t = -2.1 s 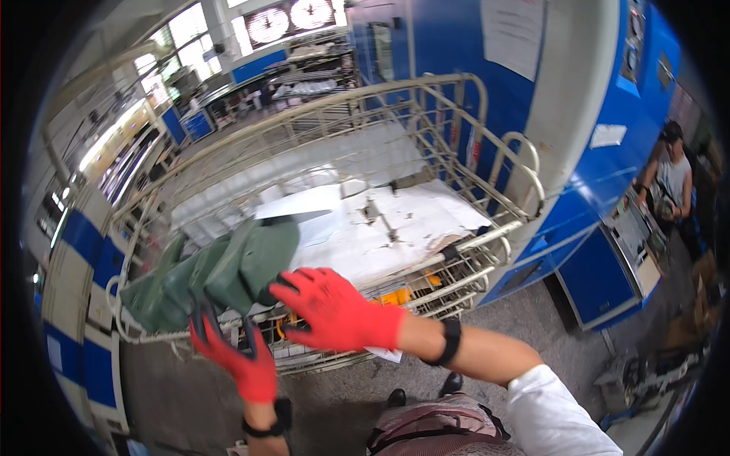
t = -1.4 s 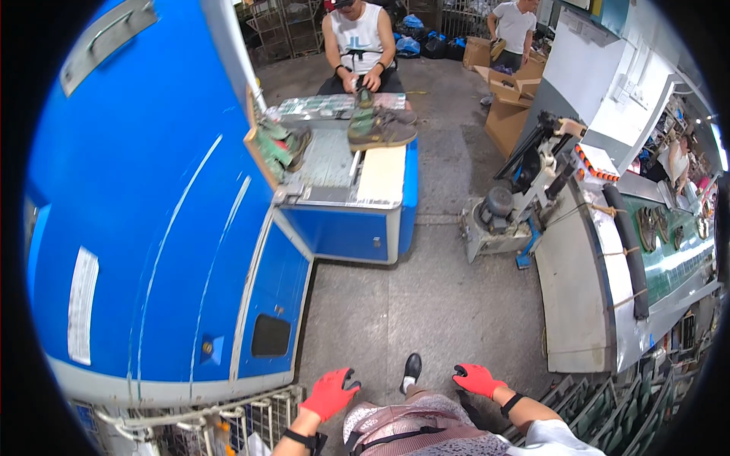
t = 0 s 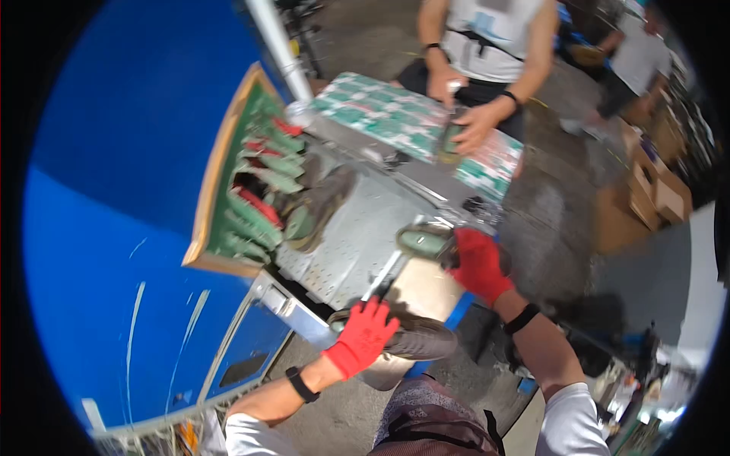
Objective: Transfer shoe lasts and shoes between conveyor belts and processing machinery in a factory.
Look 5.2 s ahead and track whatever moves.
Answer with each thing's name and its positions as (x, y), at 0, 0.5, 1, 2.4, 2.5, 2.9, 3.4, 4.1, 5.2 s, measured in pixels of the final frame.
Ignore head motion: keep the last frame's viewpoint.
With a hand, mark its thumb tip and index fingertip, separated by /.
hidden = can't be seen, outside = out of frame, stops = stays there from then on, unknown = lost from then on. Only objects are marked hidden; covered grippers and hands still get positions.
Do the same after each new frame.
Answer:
brown sneaker with gum sole: (399, 336) (511, 429) outside (604, 445) (603, 445) (603, 446) outside (605, 432) (605, 425)
brown sneaker with gum sole: (439, 243) (557, 453) outside outside outside outside outside outside outside
green plastic shoe last: (344, 321) hidden hidden hidden hidden hidden (598, 442) outside outside
green plastic shoe last: (422, 241) (575, 442) hidden hidden hidden hidden hidden (594, 455) hidden
left hand: (383, 340)/(394, 323) (361, 336)/(379, 307) outside/(569, 450) (590, 436)/(595, 428) (593, 431)/(600, 431) (593, 432)/(595, 434) outside/(550, 455) (591, 438)/(609, 425) outside
right hand: (450, 269)/(457, 238) outside outside (600, 450)/(629, 434) (599, 449)/(627, 433) (599, 455)/(628, 443) (595, 440)/(593, 432) outside outside

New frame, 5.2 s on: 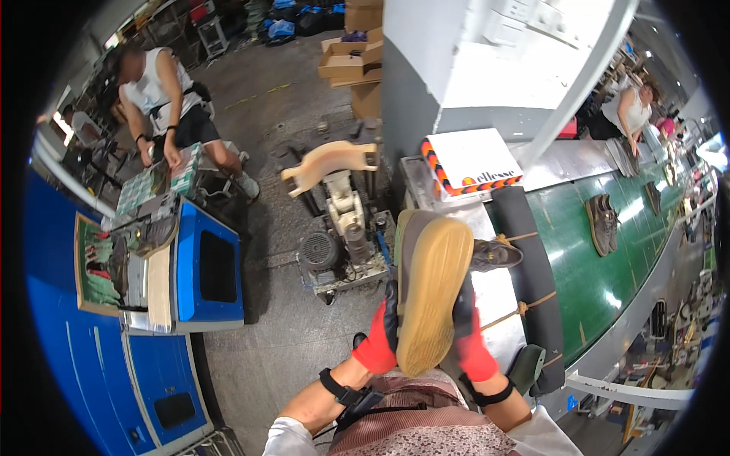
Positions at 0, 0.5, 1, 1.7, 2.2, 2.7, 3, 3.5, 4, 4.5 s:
brown sneaker with gum sole: (490, 255) (490, 255) (490, 255) (490, 255) (490, 255) (490, 255) (524, 268) (515, 265) (597, 248) hidden
brown sneaker with gum sole: (431, 291) (357, 251) (363, 255) (372, 258) (441, 290) (481, 308) (500, 289) (507, 291) (578, 262) hidden
green plastic shoe last: (525, 370) (525, 370) (525, 370) (525, 370) (525, 370) (525, 370) (525, 370) (525, 370) (516, 400) (498, 421)
green plastic shoe last: hidden hidden hidden hidden (353, 226) (562, 333) (536, 381) (536, 378) (529, 379) (507, 391)
left hand: (400, 293)/(424, 286) (351, 257)/(385, 254) (382, 223)/(396, 221) (397, 234)/(399, 215) (378, 305)/(377, 273) (453, 309)/(460, 278) (490, 284)/(487, 261) (520, 273)/(517, 252) (564, 296)/(566, 285) (500, 384)/(488, 383)
right hand: (444, 315)/(471, 263) (341, 278)/(368, 221) (342, 278)/(369, 227) (336, 325)/(380, 275) (331, 296)/(336, 262) (535, 360)/(572, 351) (523, 385)/(542, 383) (501, 366)/(524, 358) (492, 365)/(513, 357) (488, 406)/(468, 410)

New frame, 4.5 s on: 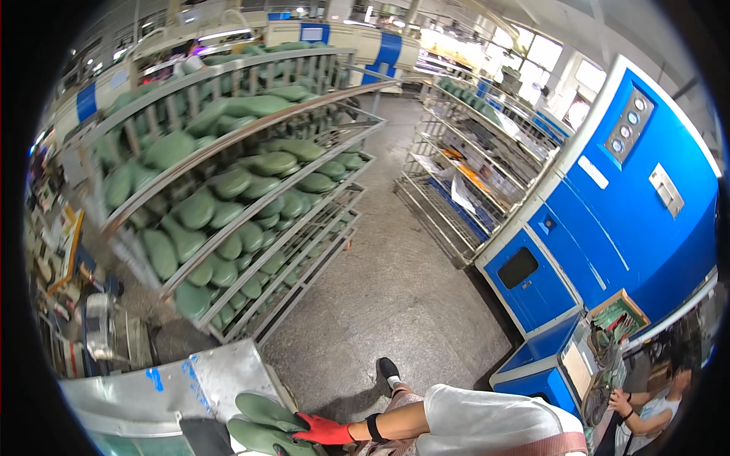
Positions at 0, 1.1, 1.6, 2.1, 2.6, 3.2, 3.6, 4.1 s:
green plastic shoe last: (269, 412) (503, 136) (512, 114) (505, 121) hidden hidden hidden hidden
green plastic shoe last: (265, 439) (488, 126) (500, 109) (497, 116) hidden hidden hidden hidden
green plastic shoe last: hidden hidden hidden hidden (607, 378) (607, 378) (606, 374) (600, 358)
left hand: (277, 448)/(284, 441) (483, 133)/(481, 126) (496, 111)/(496, 104) (488, 118)/(492, 111) (505, 182)/(512, 181) (550, 322)/(566, 332) (587, 387)/(603, 392) (591, 375)/(596, 381)
right hand: (293, 435)/(300, 415) (505, 146)/(504, 149) (514, 111)/(511, 120) (494, 121)/(501, 128) (505, 204)/(513, 211) (512, 358)/(512, 371) (574, 409)/(581, 420) (593, 398)/(605, 402)

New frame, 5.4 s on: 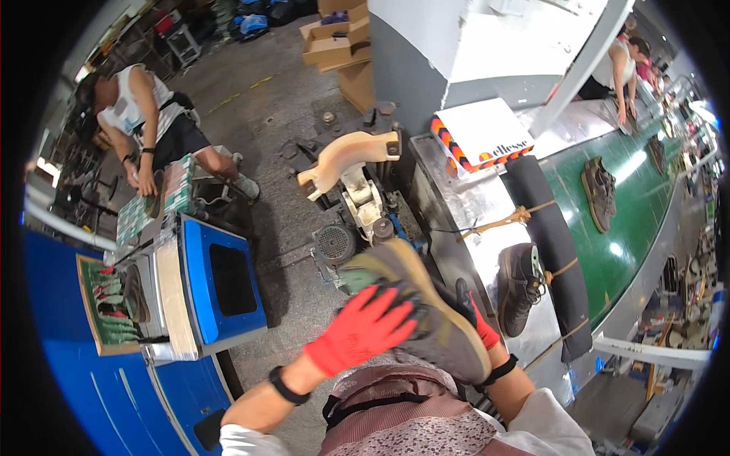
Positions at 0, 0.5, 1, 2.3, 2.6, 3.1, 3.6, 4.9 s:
brown sneaker with gum sole: (416, 310) (420, 251) (409, 258) hidden (391, 304) (494, 234) stops
brown sneaker with gum sole: (519, 287) (519, 287) (519, 287) (519, 287) (519, 287) (519, 287) (522, 312) (420, 256)
green plastic shoe last: (358, 279) hidden hidden (367, 259) (479, 274) (540, 348) stops
green plastic shoe last: (535, 264) (535, 264) (535, 264) (535, 264) (535, 264) (535, 264) (511, 270) hidden
left hand: (380, 335)/(403, 319) (417, 287)/(386, 245) (372, 258)/(391, 244) (324, 364)/(329, 355) (397, 308)/(383, 283) (518, 294)/(504, 260) (512, 298)/(510, 289) (385, 259)/(418, 245)
right hand: (459, 289)/(439, 278) (408, 252)/(438, 197) (393, 277)/(410, 216) (397, 246)/(366, 245) (499, 286)/(486, 271) (541, 350)/(556, 344) (551, 304)/(543, 290) (386, 265)/(406, 208)

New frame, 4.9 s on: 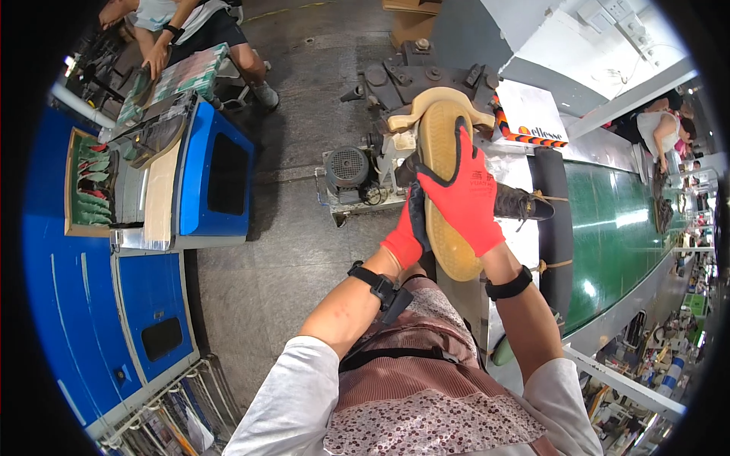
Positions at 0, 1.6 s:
brown sneaker with gum sole: (448, 188) (506, 239)
left hand: (417, 177)/(450, 177) (502, 252)/(519, 231)
right hand: (424, 177)/(463, 128) (548, 342)/(573, 353)

